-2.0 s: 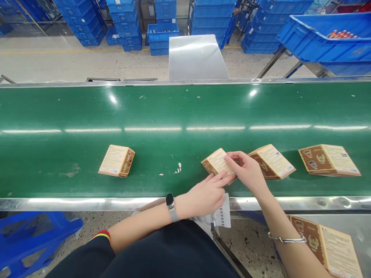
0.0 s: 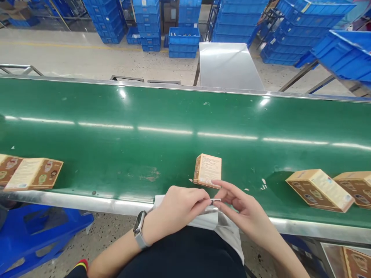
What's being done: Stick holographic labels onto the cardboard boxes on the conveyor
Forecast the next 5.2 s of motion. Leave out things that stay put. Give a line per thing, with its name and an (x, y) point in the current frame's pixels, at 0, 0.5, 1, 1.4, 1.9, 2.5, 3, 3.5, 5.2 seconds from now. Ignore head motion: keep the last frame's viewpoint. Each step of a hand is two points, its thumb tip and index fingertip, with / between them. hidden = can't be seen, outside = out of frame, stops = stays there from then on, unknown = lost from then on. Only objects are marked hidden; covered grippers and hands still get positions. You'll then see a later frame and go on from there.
mostly used white label sheet: (203, 215) (196, 207) (203, 213) (209, 215) (240, 226) (287, 262) (259, 254) (258, 247) hidden
brown and tan cardboard box: (358, 264) (358, 264) (358, 264) (358, 264) (358, 264) (358, 264) outside outside hidden
left hand: (208, 200)/(206, 209) (205, 192)/(200, 203) (222, 206)/(215, 207) (231, 207)/(224, 207) (270, 223)/(256, 219) (311, 259)/(299, 258) outside/(321, 277) outside/(314, 275) unknown
right hand: (215, 199)/(207, 184) (228, 200)/(219, 203) (243, 170)/(239, 173) (249, 170)/(249, 174) (277, 221)/(268, 210) outside outside outside unknown

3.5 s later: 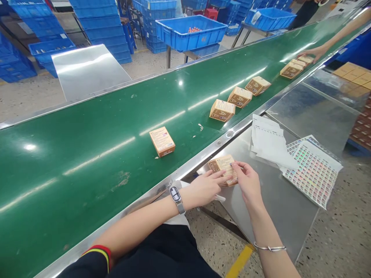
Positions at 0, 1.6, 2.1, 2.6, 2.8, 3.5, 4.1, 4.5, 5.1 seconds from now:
mostly used white label sheet: (183, 208) hidden hidden (122, 220) (123, 226) (120, 222) (134, 226) (139, 229) (156, 224)
brown and tan cardboard box: (224, 170) hidden hidden (127, 178) stops

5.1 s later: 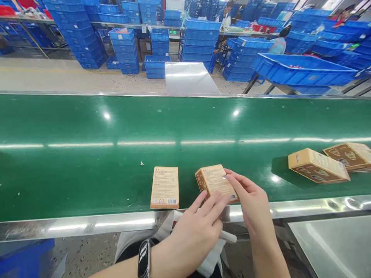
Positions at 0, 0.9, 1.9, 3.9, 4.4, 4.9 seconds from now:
mostly used white label sheet: (214, 247) (239, 229) (212, 238) hidden (183, 195) (188, 206)
left hand: (221, 228)/(216, 221) (244, 222)/(237, 212) (211, 215)/(209, 228) unknown
right hand: (227, 175)/(224, 175) (251, 170)/(260, 170) (226, 215)/(215, 216) unknown

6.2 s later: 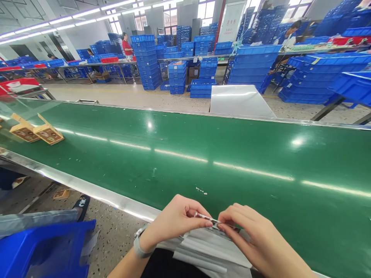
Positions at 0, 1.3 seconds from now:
left hand: (212, 225)/(212, 227) (209, 217)/(208, 225)

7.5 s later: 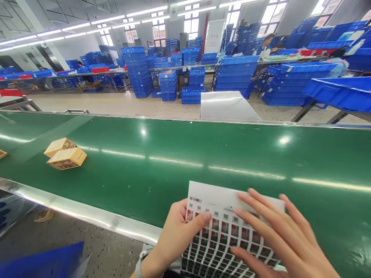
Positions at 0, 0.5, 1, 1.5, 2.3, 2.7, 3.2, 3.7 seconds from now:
full holographic label sheet: (229, 232) (224, 254) (222, 263) (220, 274) (218, 267) (221, 271) stops
left hand: (214, 211)/(212, 210) (209, 236)/(206, 215) (217, 238)/(220, 243) (220, 251)/(221, 247) (217, 247)/(222, 254) (218, 248)/(217, 255) (217, 246)/(213, 253) (220, 245)/(214, 256)
right hand: (238, 240)/(230, 212) (242, 244)/(235, 233) (230, 245)/(224, 243) (222, 240)/(223, 259) (227, 244)/(226, 261) (226, 248)/(224, 259) (230, 248)/(229, 257) (230, 251)/(229, 257)

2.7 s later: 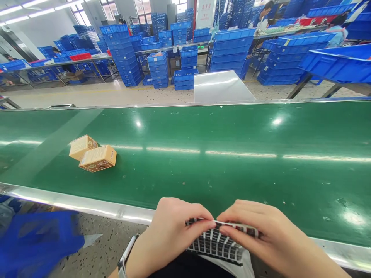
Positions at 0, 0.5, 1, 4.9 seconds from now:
brown and tan cardboard box: (99, 158) (99, 158) (99, 158) (216, 178)
left hand: (214, 222)/(214, 228) (214, 220)/(210, 227) (216, 220)/(211, 229) (205, 186)/(211, 182)

